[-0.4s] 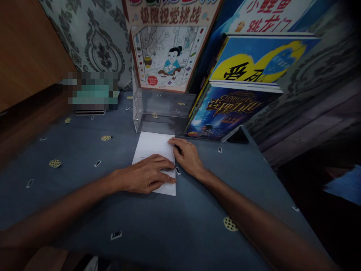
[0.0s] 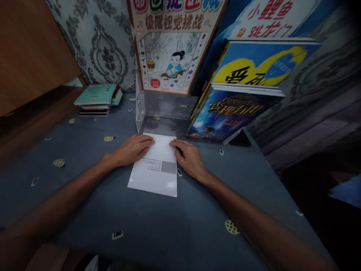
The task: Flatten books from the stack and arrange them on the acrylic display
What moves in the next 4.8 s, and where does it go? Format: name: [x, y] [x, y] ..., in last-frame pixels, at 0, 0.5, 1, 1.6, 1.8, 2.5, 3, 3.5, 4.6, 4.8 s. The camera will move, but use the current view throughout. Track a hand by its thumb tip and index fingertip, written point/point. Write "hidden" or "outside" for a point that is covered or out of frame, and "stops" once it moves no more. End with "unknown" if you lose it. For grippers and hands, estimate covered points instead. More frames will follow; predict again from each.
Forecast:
white booklet with gray stripe: [156, 163] [156, 163] [156, 163] [156, 163] [156, 163] [156, 163] [156, 163] [156, 163] [157, 196] [159, 221]
left hand: [149, 149]/[155, 145] [137, 144]/[147, 141] [138, 144]/[146, 140] [136, 146]/[145, 141] [132, 152]/[143, 147] [116, 185]/[131, 181] [136, 196]/[152, 193] [161, 191]/[173, 190] [143, 170]/[151, 166] [140, 196]/[151, 186]
right hand: [176, 149]/[167, 144] [176, 150]/[167, 145] [164, 157]/[164, 147] [160, 162]/[160, 148] [160, 162]/[160, 148] unknown

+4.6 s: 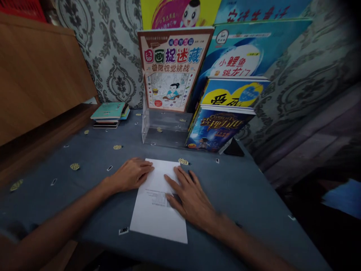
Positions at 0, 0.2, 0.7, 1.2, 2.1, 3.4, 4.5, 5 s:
white booklet with gray stripe: [160, 196] [162, 218] [161, 257] [182, 186] [168, 150] [165, 61] [171, 79] [171, 81]
left hand: [148, 173]/[155, 171] [145, 195]/[155, 187] [129, 259]/[154, 224] [150, 185]/[149, 195] [153, 154]/[154, 150] unknown
right hand: [169, 194]/[164, 177] [172, 216]/[164, 194] [176, 261]/[166, 225] [201, 225]/[189, 201] [181, 162]/[178, 170] [185, 84]/[182, 90] [197, 59]/[195, 60] [195, 66]/[193, 66]

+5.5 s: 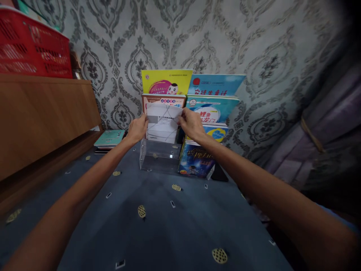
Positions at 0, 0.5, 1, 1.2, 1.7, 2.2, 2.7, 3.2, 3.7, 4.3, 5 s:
teal Journey to the West book: [110, 138] [110, 138] [110, 138] [110, 138] [110, 138] [110, 138] [110, 138] [110, 136] [110, 142] [109, 145] [121, 166]
left hand: [147, 121]/[146, 121] [146, 122]/[145, 122] [146, 121]/[145, 121] [146, 122]/[145, 121] [145, 124]/[144, 123] [121, 148]/[122, 149] [117, 147]/[117, 140] [119, 148]/[117, 143] [114, 155]/[117, 152] [115, 158]/[120, 151] [130, 180]/[133, 177]
right hand: [180, 118]/[177, 117] [180, 117]/[178, 118] [179, 117]/[177, 118] [179, 117]/[177, 118] [182, 118]/[181, 114] [153, 185]/[151, 189] [149, 189]/[147, 192] stops

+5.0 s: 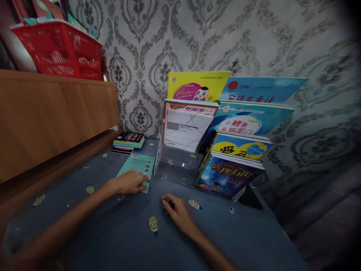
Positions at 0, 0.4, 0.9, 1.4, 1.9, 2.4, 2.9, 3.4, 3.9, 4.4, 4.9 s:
teal Journey to the West book: [136, 170] [139, 172] [138, 176] [135, 187] [132, 203] [138, 231] [152, 241] [166, 237] stops
left hand: [144, 185]/[146, 182] [145, 159]/[145, 156] [143, 161]/[143, 159] [140, 169]/[141, 165] [140, 179]/[141, 174] [148, 196]/[147, 193] [165, 202]/[164, 200] [179, 203]/[177, 198] [160, 193]/[162, 191] [161, 196]/[159, 195] [164, 201]/[169, 198]
right hand: [163, 201]/[160, 203] [163, 201]/[161, 204] [163, 201]/[161, 205] [162, 201]/[160, 205] [153, 208]/[149, 200] [155, 211]/[150, 198] [170, 218]/[165, 201] [184, 216]/[178, 201] [184, 216]/[178, 201] [178, 217]/[172, 202] [177, 217]/[172, 202]

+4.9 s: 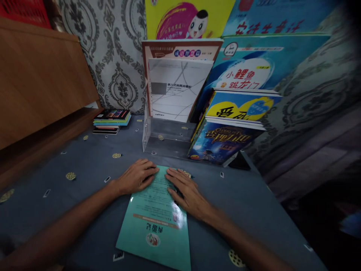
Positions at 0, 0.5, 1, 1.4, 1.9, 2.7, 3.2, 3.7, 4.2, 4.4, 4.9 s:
teal Journey to the West book: [157, 211] [157, 211] [157, 211] [157, 211] [157, 211] [151, 256] outside outside [159, 269] [170, 207] [168, 186]
left hand: [154, 176]/[160, 172] [168, 181]/[172, 179] [167, 179]/[174, 175] [160, 178]/[167, 173] [151, 175]/[158, 170] [147, 205]/[157, 198] [143, 226]/[156, 217] [145, 224]/[156, 215] [128, 194]/[148, 215] [103, 188]/[141, 194] [134, 156]/[147, 150]
right hand: [168, 189]/[163, 176] [171, 187]/[167, 169] [180, 180]/[173, 172] [180, 182]/[172, 175] [179, 183]/[172, 175] [183, 225]/[172, 208] outside outside [199, 261]/[181, 245] unknown

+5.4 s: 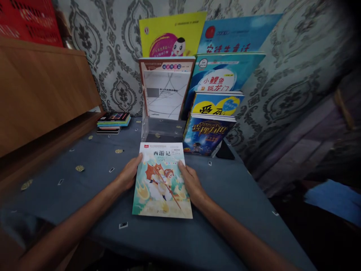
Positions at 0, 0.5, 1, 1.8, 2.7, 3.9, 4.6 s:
left hand: [146, 153]/[152, 158] [146, 161]/[148, 153] [146, 162]/[148, 157] [147, 162]/[149, 155] [146, 163]/[149, 156] [159, 160]/[169, 157] [160, 162]/[171, 160]
right hand: [177, 160]/[169, 165] [173, 169]/[173, 173] [173, 170]/[171, 171] [160, 175]/[159, 161] [172, 168]/[171, 158] [173, 168]/[171, 158] [176, 168]/[172, 160]

